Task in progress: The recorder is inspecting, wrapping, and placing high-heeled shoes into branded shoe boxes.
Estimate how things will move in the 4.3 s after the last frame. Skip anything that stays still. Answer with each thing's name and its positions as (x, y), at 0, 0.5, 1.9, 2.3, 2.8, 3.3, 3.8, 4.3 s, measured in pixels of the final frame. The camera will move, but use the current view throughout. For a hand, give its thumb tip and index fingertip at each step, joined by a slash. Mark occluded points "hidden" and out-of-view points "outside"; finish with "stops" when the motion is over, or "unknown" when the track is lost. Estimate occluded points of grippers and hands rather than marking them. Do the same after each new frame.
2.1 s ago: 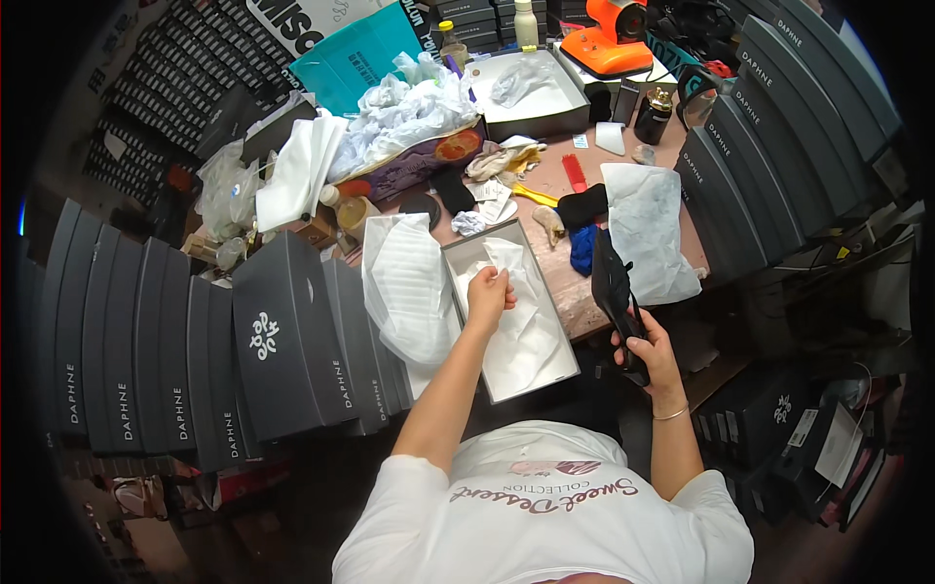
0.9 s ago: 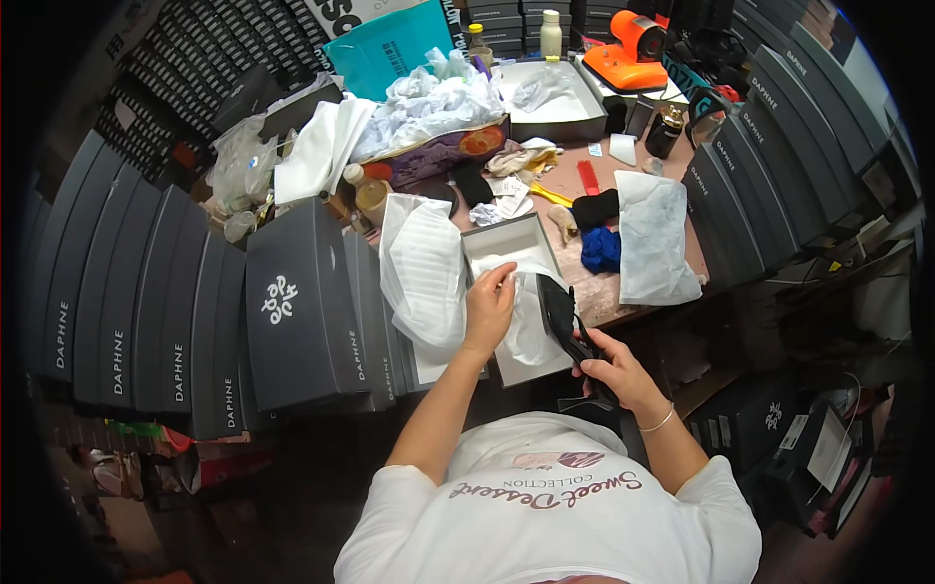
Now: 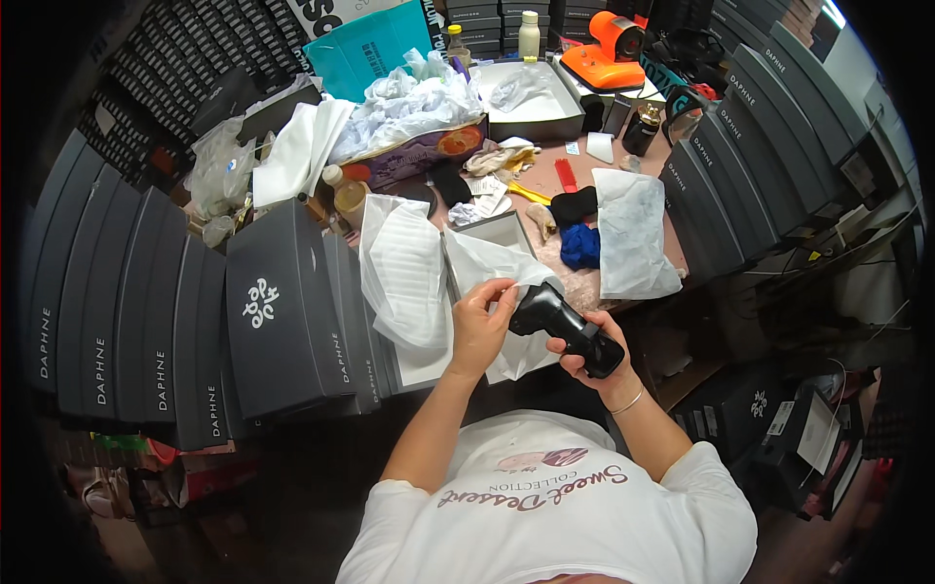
white shoe dust bag: (500, 285) (570, 280) (531, 304) (558, 280) (586, 262) (678, 235) (484, 272) (487, 285)
striped translucent wrapping sheet: (403, 270) (403, 270) (411, 271) (474, 242) (500, 303) (524, 276) (529, 276) (503, 280)
left hand: (513, 290)/(512, 285) (592, 381)/(602, 366) (414, 296)/(383, 293) (477, 302)/(472, 296) (450, 316)/(439, 306) (400, 315)/(403, 310) (411, 312)/(409, 304) (378, 306)/(384, 306)
right hand: (586, 311)/(552, 313) (602, 281)/(569, 262) (562, 296)/(544, 281) (579, 289)/(564, 263) (592, 267)/(583, 251) (677, 231)/(688, 221) (500, 308)/(504, 275) (495, 315)/(499, 287)

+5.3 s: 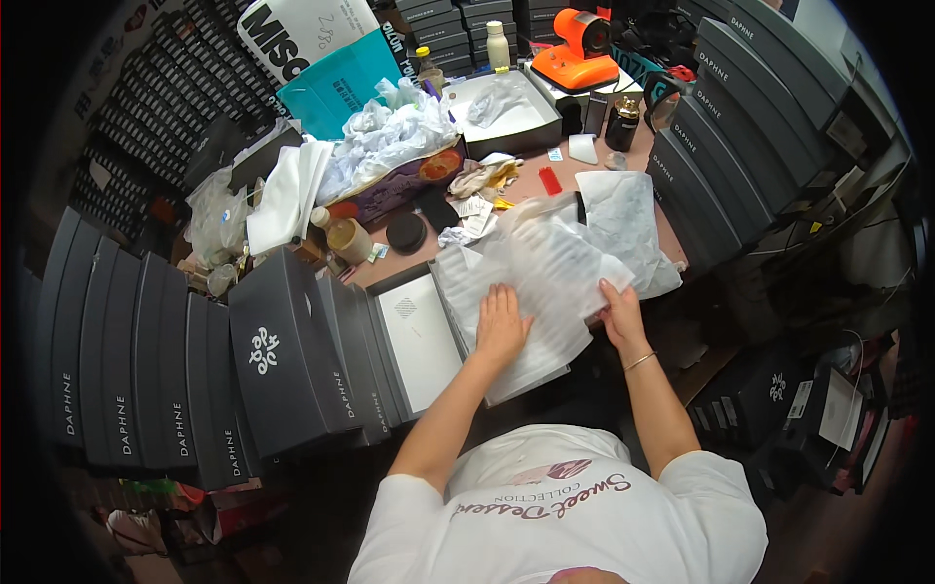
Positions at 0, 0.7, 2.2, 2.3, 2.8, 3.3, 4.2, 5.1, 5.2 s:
shoe wrapped in a white dust bag: (628, 223) (628, 223) (467, 338) (476, 310) (466, 298) (424, 315) (424, 315) hidden hidden
striped translucent wrapping sheet: (538, 285) (540, 287) (551, 274) (551, 274) (551, 274) (555, 274) (455, 286) hidden hidden
gray Daphne shoe box base: (511, 343) (511, 343) (511, 343) (511, 343) (511, 343) (511, 343) (511, 343) (499, 340) (519, 309)
gray Daphne shoe box lid: (418, 339) (418, 339) (418, 339) (418, 339) (418, 339) (418, 339) (539, 298) (493, 329) (505, 295)
left hand: (519, 320)/(503, 289) (497, 314)/(496, 296) (450, 330)/(461, 309) (469, 317)/(463, 295) (519, 354)/(507, 322) (472, 380)/(463, 370) (514, 376)/(504, 353) (474, 372)/(475, 355) (473, 347)/(488, 330)
right hand: (602, 280)/(607, 269) (673, 282)/(679, 268) (526, 395)/(531, 328) (520, 359)/(523, 300) (523, 338)/(507, 306) (571, 288)/(570, 265) (568, 272)/(559, 265) (523, 315)/(528, 292) (543, 301)/(550, 261)

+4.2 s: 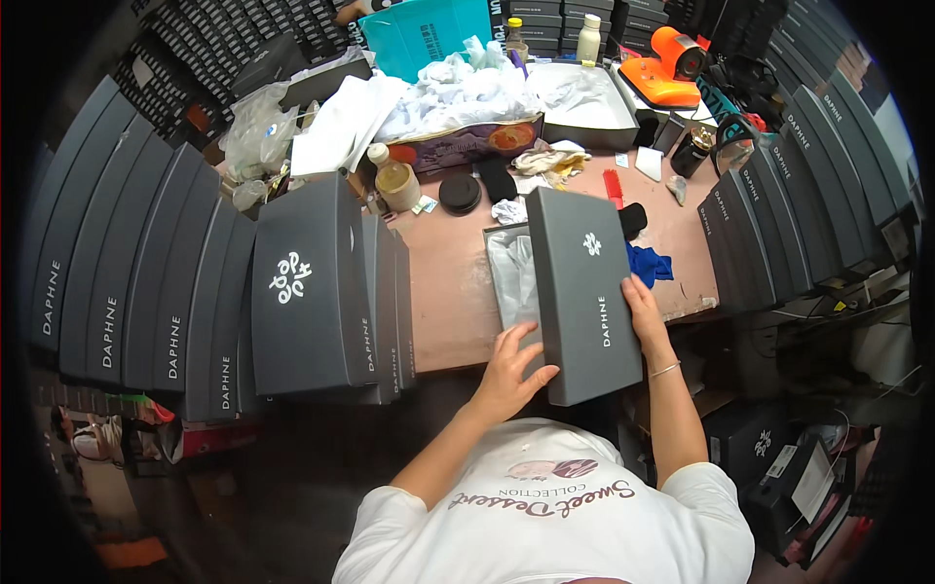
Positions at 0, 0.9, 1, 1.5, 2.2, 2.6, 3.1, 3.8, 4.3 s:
gray Daphne shoe box base: (519, 292) (550, 327) (591, 305) hidden hidden hidden hidden hidden hidden
gray Daphne shoe box lid: (587, 295) (530, 313) (557, 283) hidden hidden hidden hidden hidden hidden
dark shoe box base: hidden hidden hidden hidden hidden hidden hidden (318, 365) (384, 350)
dark shoe box lid with large white logo: (307, 282) (307, 282) (307, 282) (307, 282) (307, 282) (307, 282) (307, 282) (304, 281) (353, 268)
left hand: (548, 366)/(540, 340) (501, 350)/(503, 333) (515, 326)/(528, 313) unknown
right hand: (620, 279)/(610, 269) (568, 308)/(573, 286) (600, 300)/(611, 262) unknown

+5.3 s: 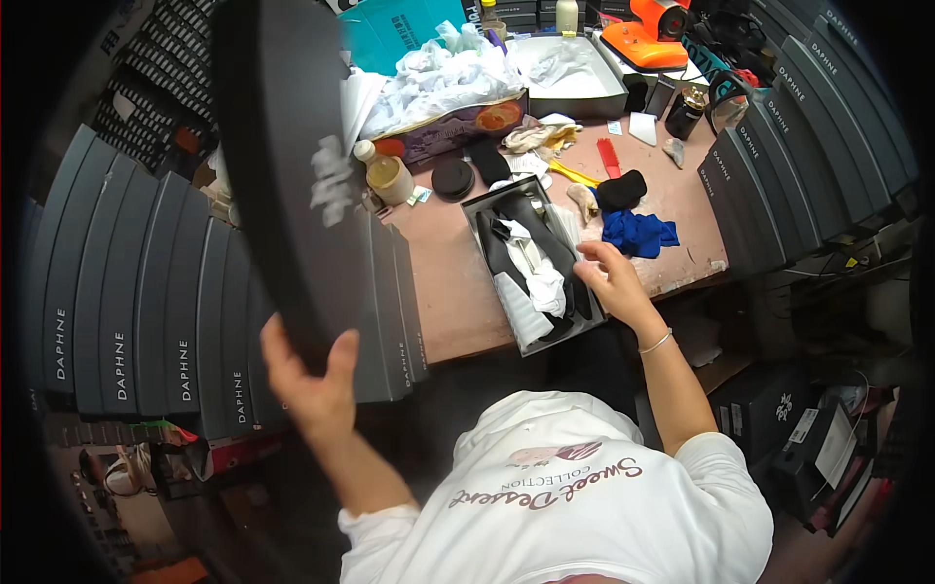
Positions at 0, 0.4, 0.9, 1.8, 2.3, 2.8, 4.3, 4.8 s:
dark shoe box lid with large white logo: (292, 182) (321, 307) stops
black high-heeled shoe with bow: (562, 266) (564, 280) (565, 224) (483, 364) (488, 370) stops
white cardboard toe insert: hidden hidden hidden hidden hidden (555, 228) (502, 385) (497, 381)
crumpled white shoe dust bag: (538, 270) (538, 270) (538, 270) (538, 270) (530, 265) (492, 296) stops
left hand: (353, 330)/(297, 294) (389, 346)/(360, 311) (544, 323)/(544, 285) (454, 349)/(499, 343) (461, 354)/(503, 351) (464, 347)/(509, 346) (479, 369)/(495, 351) (467, 369)/(496, 348)
right hand: (577, 275)/(577, 255) (548, 244)/(546, 230) (583, 207)/(577, 196) (527, 305)/(519, 288) (546, 249)/(533, 232) (554, 249)/(550, 242) (517, 397)/(491, 375) (522, 392)/(497, 374)

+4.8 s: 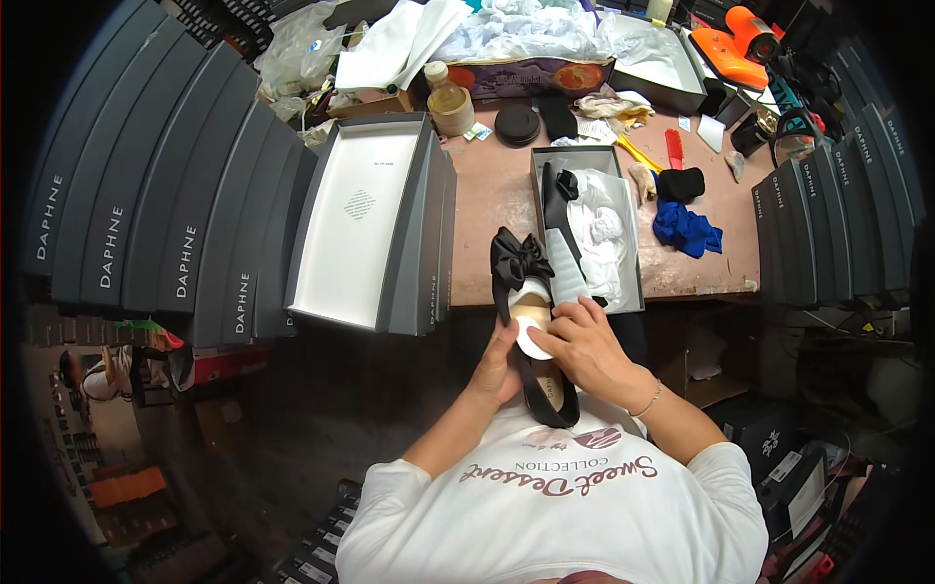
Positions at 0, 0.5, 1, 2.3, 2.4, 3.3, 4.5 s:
black high-heeled shoe with bow: (532, 324) (535, 325) (528, 316) (536, 323) (536, 322) (544, 319) (490, 179)
white cardboard toe insert: (533, 337) (525, 306) (523, 283) hidden hidden hidden hidden
crumpled tissue paper wad: (606, 223) (606, 223) (612, 215) (530, 304) (529, 304) (547, 292) hidden
left hand: (506, 317)/(536, 303) (528, 327)/(529, 298) (515, 308)/(544, 300) (531, 316)/(533, 291) (531, 318)/(529, 291) (548, 327)/(540, 290) (567, 257)/(550, 245)
right hand: (555, 355)/(536, 330) (540, 320)/(540, 317) (604, 233)/(604, 203) (546, 326)/(540, 300) (546, 329)/(539, 304) (558, 300)/(565, 264) (581, 263)/(585, 256)

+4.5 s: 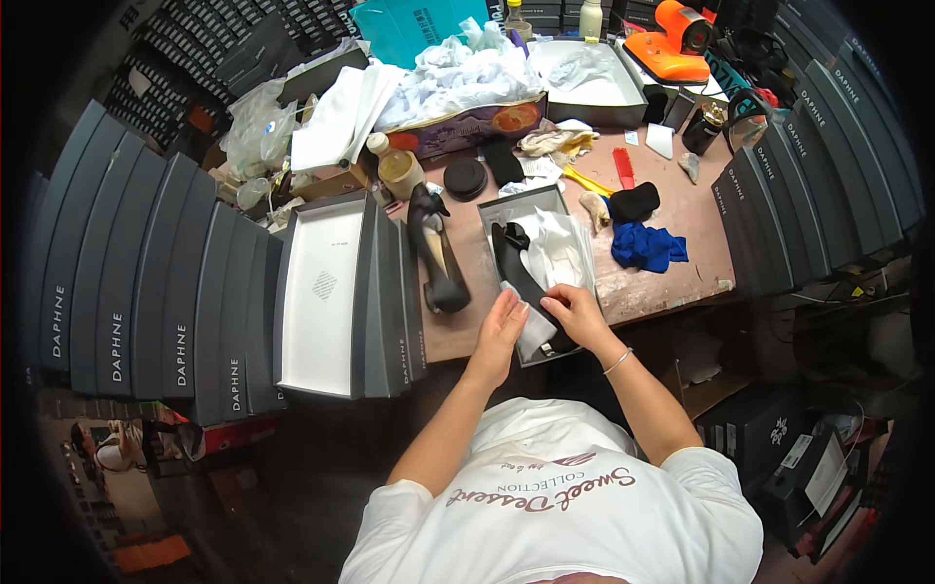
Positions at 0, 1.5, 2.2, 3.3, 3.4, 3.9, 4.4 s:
black high-heeled shoe with bow: (523, 280) (483, 342) (487, 348) (534, 224) (530, 204) (505, 288) (494, 292)
white cardboard toe insert: hidden hidden (504, 310) (592, 273) (583, 261) (502, 265) (519, 270)
white foam shoe padding: hidden (473, 320) (475, 323) hidden hidden hidden (494, 281)
left hand: (522, 303)/(509, 291) (467, 338)/(490, 336) (475, 344)/(488, 330) (515, 267)/(516, 205) (511, 254)/(499, 192) (505, 293)/(480, 258) (504, 311)/(467, 273)
right hand: (541, 303)/(545, 296) (537, 306)/(526, 282) (498, 322)/(493, 305) (582, 266)/(582, 253) (586, 276)/(576, 250) (496, 274)/(501, 242) (501, 287)/(499, 282)

